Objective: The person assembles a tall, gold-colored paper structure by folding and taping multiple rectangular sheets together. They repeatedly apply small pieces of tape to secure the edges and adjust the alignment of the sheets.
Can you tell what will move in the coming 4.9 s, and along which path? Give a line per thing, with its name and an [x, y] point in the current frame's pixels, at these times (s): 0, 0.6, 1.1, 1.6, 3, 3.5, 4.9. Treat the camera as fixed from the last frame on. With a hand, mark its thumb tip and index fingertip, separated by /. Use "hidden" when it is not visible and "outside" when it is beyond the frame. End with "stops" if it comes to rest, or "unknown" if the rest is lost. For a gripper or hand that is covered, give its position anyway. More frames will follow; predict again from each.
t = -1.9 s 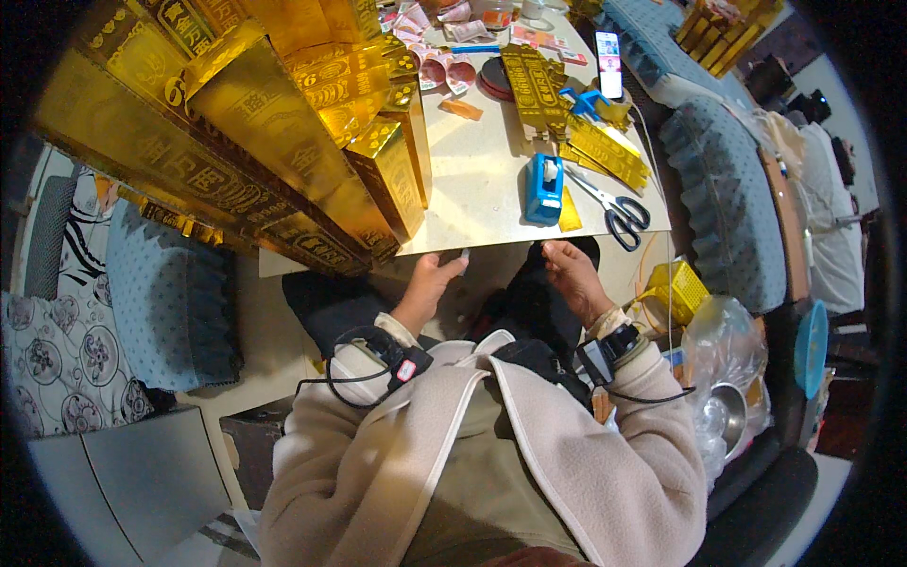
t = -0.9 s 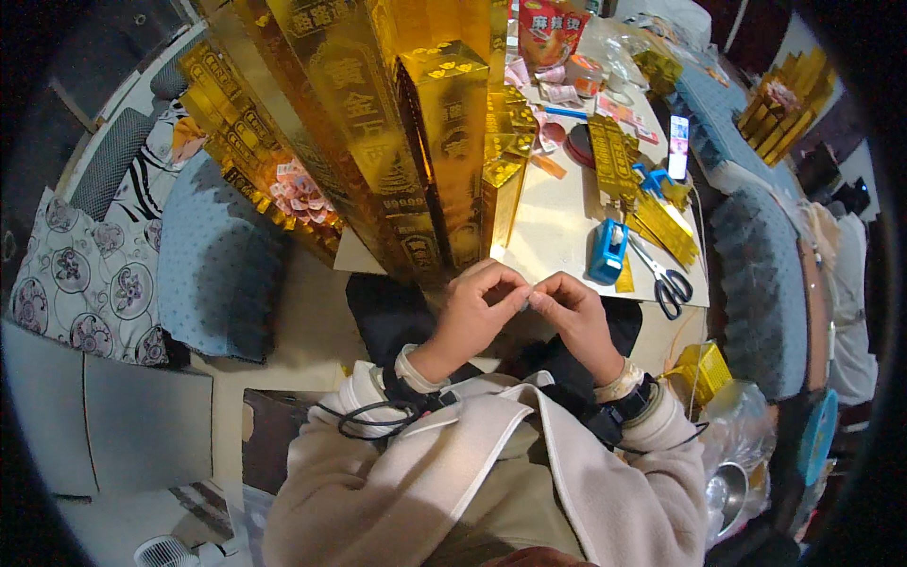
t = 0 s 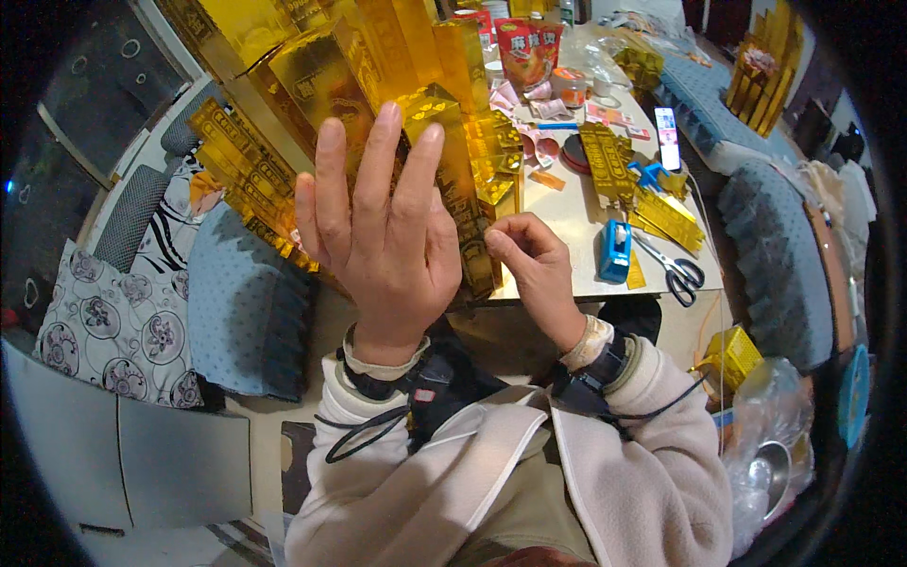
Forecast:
tall gold paper structure: [376, 106] [375, 91] [384, 95] [388, 101] [362, 114] [362, 114] [389, 135]
small piece of clear tape: [483, 237] [474, 220] hidden hidden hidden hidden hidden
left hand: [425, 193]/[429, 134] [431, 168]/[433, 104] [438, 169]/[434, 107] unknown
right hand: [489, 238]/[490, 235] [479, 222]/[479, 224] [474, 218]/[479, 232] [475, 218]/[483, 234] [506, 241]/[505, 199] [514, 235]/[514, 193] [529, 221]/[540, 172]

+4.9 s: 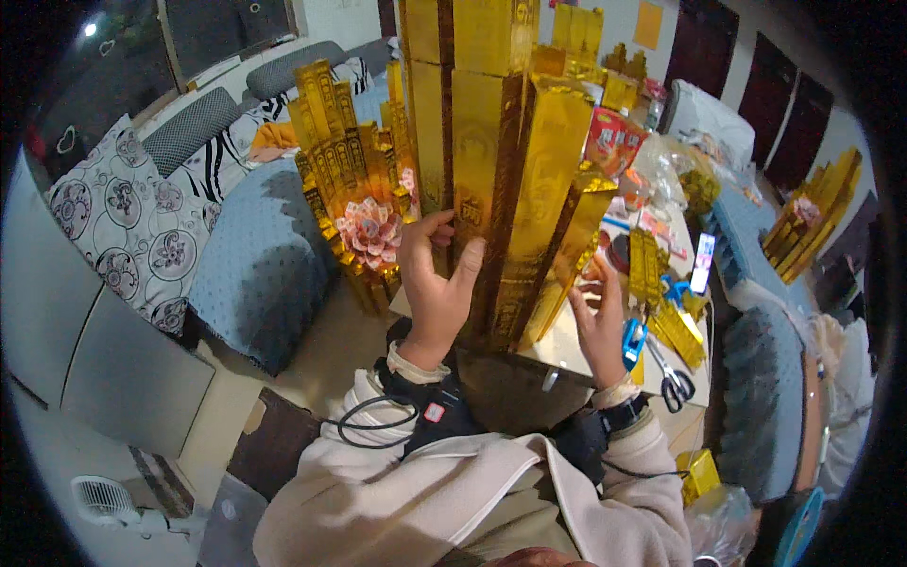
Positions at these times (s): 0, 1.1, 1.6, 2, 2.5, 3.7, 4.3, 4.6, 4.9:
tall gold paper structure: [503, 177] [517, 161] [520, 185] [489, 180] [470, 166] [469, 158] [466, 169] [465, 169] [478, 157]
left hand: [478, 242]/[448, 221] [513, 237]/[473, 194] [502, 239]/[464, 199] [454, 252]/[402, 206] [444, 301]/[407, 260] [398, 278]/[400, 263] [390, 288]/[395, 278] [394, 280]/[401, 269] [387, 271]/[387, 252]
right hand: [571, 294]/[596, 257] [577, 301]/[593, 272] [575, 305]/[590, 278] [575, 299]/[586, 275] [593, 268]/[584, 233] [547, 319]/[556, 285] [530, 323]/[561, 281] [530, 320]/[559, 277] [572, 307]/[597, 269]

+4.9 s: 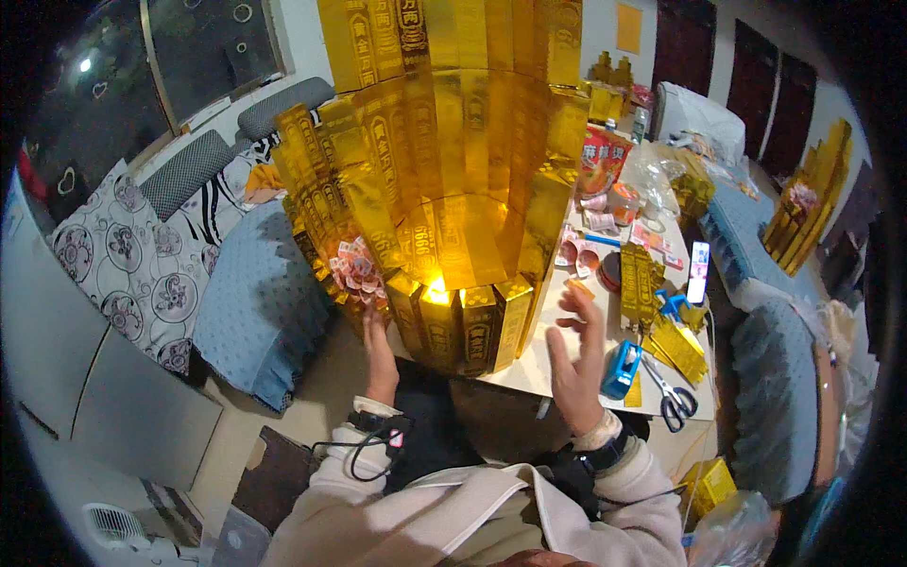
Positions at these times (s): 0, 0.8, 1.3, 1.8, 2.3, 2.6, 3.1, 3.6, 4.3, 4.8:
tall gold paper structure: [453, 191] [477, 231] [477, 231] [477, 231] [461, 181] [458, 175] [454, 172] [450, 167] [444, 161] [439, 166]
left hand: [372, 313]/[372, 293] [255, 248]/[250, 229] [226, 289]/[223, 266] [272, 220]/[260, 192] [361, 138]/[332, 93] [357, 114]/[338, 73] [352, 116]/[325, 72] [338, 82]/[317, 40] [338, 16]/outside [343, 25]/outside
right hand: [551, 340]/[575, 298] outside outside [505, 558]/outside [572, 420]/[567, 425] [576, 399]/[578, 403] [597, 389]/[594, 397] [588, 391]/[593, 392] [607, 386]/[604, 386] [601, 385]/[600, 384]

